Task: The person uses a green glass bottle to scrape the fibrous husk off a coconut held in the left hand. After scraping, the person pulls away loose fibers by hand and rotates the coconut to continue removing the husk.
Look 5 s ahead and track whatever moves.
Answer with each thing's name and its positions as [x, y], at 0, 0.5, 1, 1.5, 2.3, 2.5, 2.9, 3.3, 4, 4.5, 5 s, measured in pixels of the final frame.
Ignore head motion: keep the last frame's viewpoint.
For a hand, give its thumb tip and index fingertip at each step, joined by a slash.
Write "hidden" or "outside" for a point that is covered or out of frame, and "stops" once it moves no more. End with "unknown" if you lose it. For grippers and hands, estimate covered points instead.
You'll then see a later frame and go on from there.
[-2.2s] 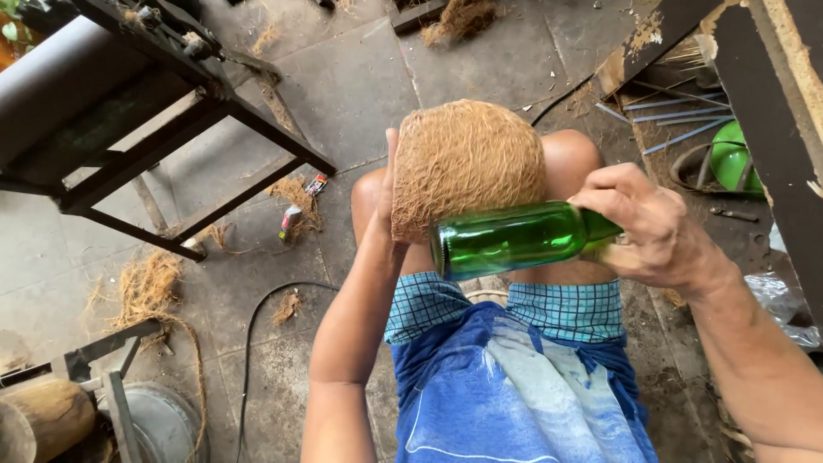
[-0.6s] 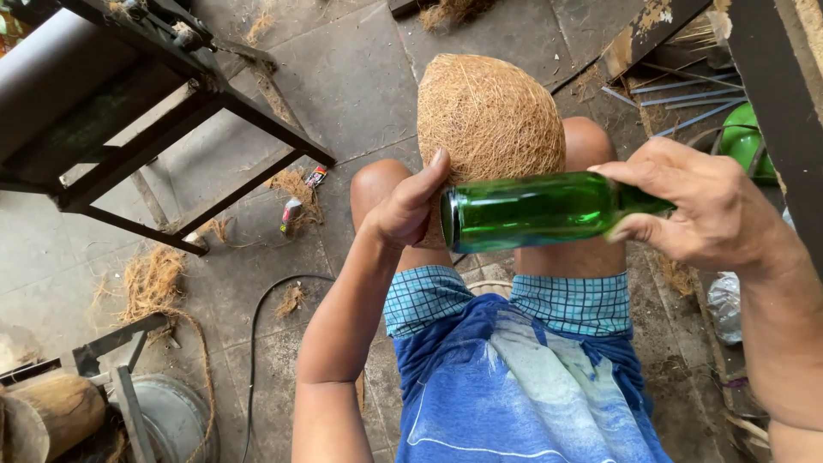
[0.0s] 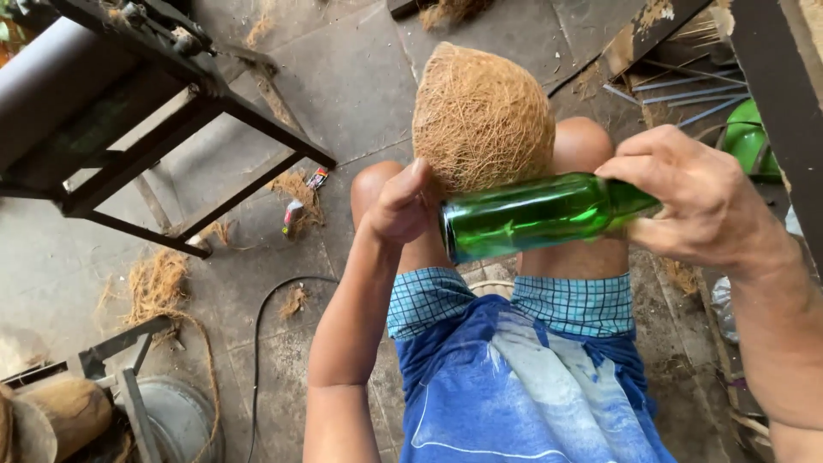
brown coconut fiber shell: [484, 123] [483, 146] [471, 115] [467, 114] [501, 85] [497, 92] [499, 116] [496, 104] [490, 127] [482, 96] [451, 80]
green glass bottle: [543, 213] [562, 114] [546, 82] [565, 89] [540, 160] [647, 76] [550, 126] [627, 78] [614, 76] [639, 66] [579, 76]
left hand: [424, 163]/[465, 168] [456, 191]/[472, 154] [435, 122]/[472, 104] [440, 149]/[477, 121] [455, 125]/[501, 110] [456, 138]/[486, 109] [447, 143]/[479, 112] [425, 146]/[459, 111] [418, 142]/[455, 111] [407, 120]/[427, 83] [467, 118]/[462, 79]
right hand: [601, 208]/[602, 171] [646, 110]/[607, 162] [561, 162]/[602, 93] [609, 144]/[607, 100] [571, 228]/[595, 187] [650, 162]/[645, 130] [591, 190]/[568, 199] [681, 119]/[634, 90] [641, 171]/[667, 69] [620, 160]/[648, 100] [559, 171]/[624, 86]

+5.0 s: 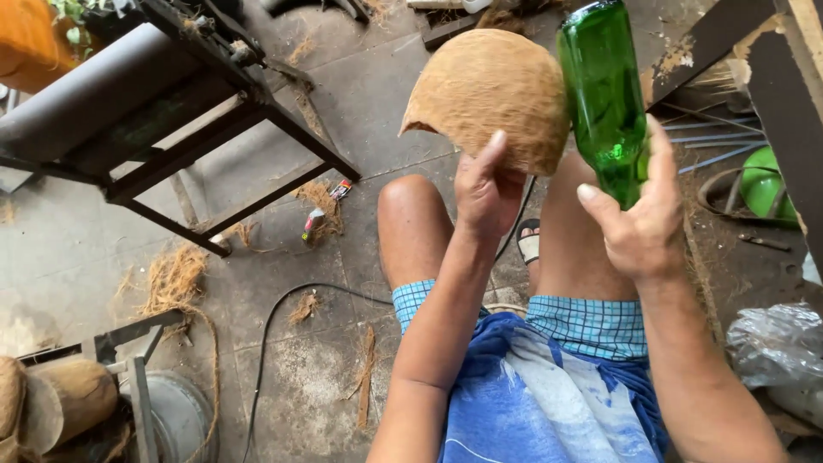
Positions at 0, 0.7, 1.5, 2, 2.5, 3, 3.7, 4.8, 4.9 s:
brown coconut fiber shell: [489, 100] [508, 114] [508, 135] [504, 166] [489, 149] [493, 144] [478, 122] [494, 108] [473, 110]
green glass bottle: [607, 103] [555, 199] [558, 178] [593, 142] [561, 178] [582, 110] [543, 137] [589, 96] [537, 112]
left hand: [501, 134]/[498, 101] [455, 122]/[513, 113] [428, 152]/[530, 154] [492, 175]/[515, 157] [383, 168]/[489, 137] [456, 140]/[494, 128] [446, 133]/[507, 107] [457, 133]/[503, 95] [471, 128]/[519, 90]
right hand: [584, 188]/[648, 114] [596, 212]/[610, 175] [604, 243]/[610, 167] [664, 187]/[625, 157] [599, 213]/[630, 181] [633, 157]/[619, 118] [565, 207]/[596, 134] [593, 177]/[633, 117] [536, 198]/[569, 151]

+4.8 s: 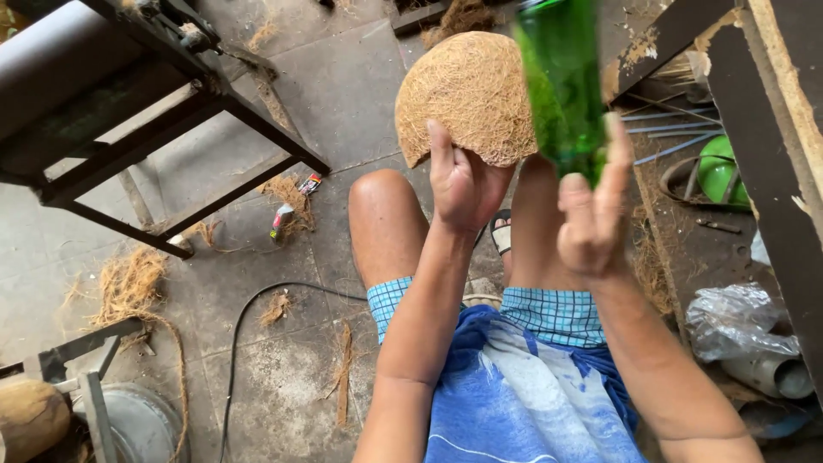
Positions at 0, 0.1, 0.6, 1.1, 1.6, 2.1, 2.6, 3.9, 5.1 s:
brown coconut fiber shell: [468, 99] [447, 101] [482, 103] [470, 110] [450, 102] [483, 98] [493, 85] [733, 63] outside
green glass bottle: [566, 87] [514, 104] [605, 91] [550, 111] [545, 106] [475, 155] [707, 77] outside outside
left hand: [430, 125]/[477, 85] [444, 120]/[493, 80] [408, 129]/[457, 92] [420, 140]/[448, 103] [374, 173]/[448, 106] [383, 161]/[458, 135] [414, 114]/[433, 94] [613, 109]/[609, 65] outside
right hand: [571, 171]/[610, 109] [513, 193]/[547, 144] [620, 162]/[626, 114] [533, 198]/[596, 127] [551, 184]/[590, 126] [515, 208]/[509, 179] [629, 168]/[654, 168] [765, 130]/[809, 110] outside

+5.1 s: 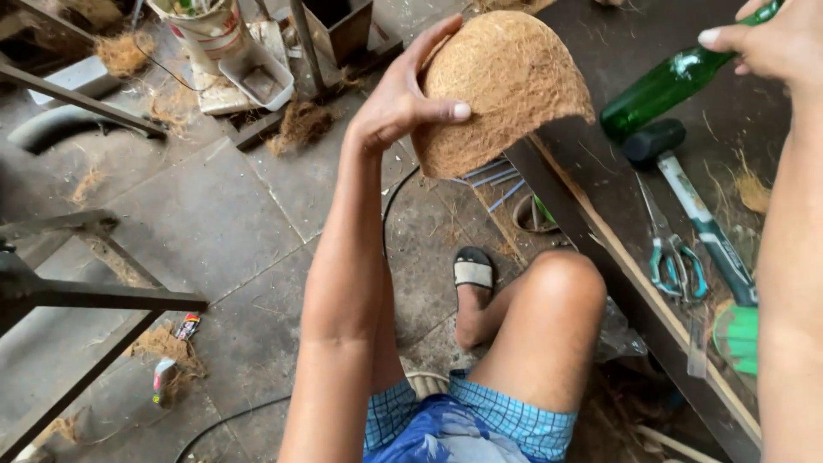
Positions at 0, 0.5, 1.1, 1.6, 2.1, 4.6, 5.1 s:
brown coconut fiber shell: [504, 90] [524, 29] [496, 14] [497, 29] [481, 44] [474, 64] [490, 78]
green glass bottle: [675, 82] [674, 74] [614, 76] stops
left hand: [467, 114]/[461, 19] [492, 73]/outside [484, 54]/[406, 2] [477, 64]/outside [476, 77]/[402, 2] [488, 107]/[404, 22] [487, 115]/[443, 46]
right hand: [706, 32]/[738, 29] [695, 45]/[725, 7] [735, 31]/[728, 12] [535, 35]/[538, 47] [537, 34]/[519, 37] unknown

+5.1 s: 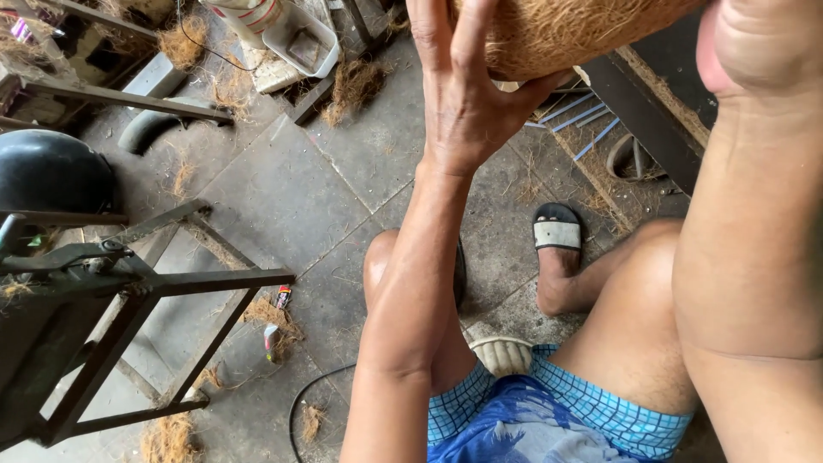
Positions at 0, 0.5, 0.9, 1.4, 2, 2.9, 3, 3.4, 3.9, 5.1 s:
brown coconut fiber shell: [566, 15] [497, 12] [455, 14] [468, 11] [492, 21] [513, 32] [525, 33] [531, 6] [522, 10] [526, 21]
left hand: [564, 66]/outside [377, 28]/outside [357, 20]/outside [369, 26]/outside [407, 27]/outside [453, 45]/outside [462, 49]/outside [445, 25]/outside [466, 25]/outside [483, 56]/outside

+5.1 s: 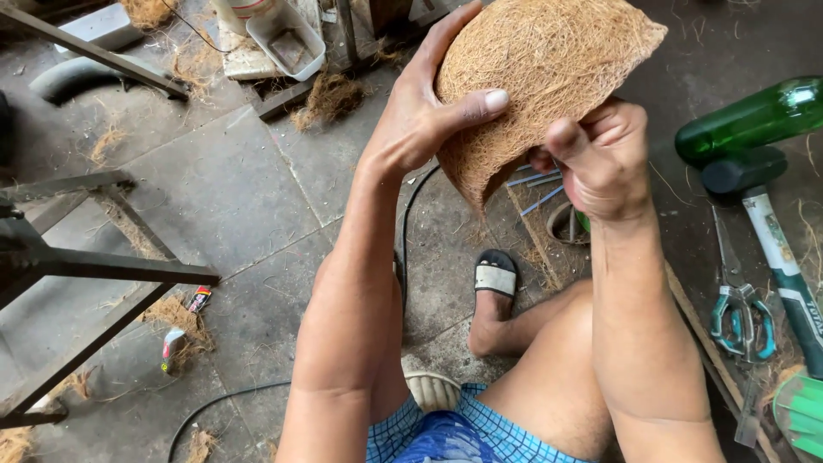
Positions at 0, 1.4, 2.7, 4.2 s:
brown coconut fiber shell: [540, 84] [528, 99] [532, 92] [536, 85]
left hand: [501, 103]/[481, 7] [519, 153]/[496, 20] [539, 184]/[518, 41] [543, 175]/[519, 45]
right hand: [552, 128]/[548, 158] [552, 127]/[603, 156] [577, 126]/[540, 117] [559, 121]/[580, 148]

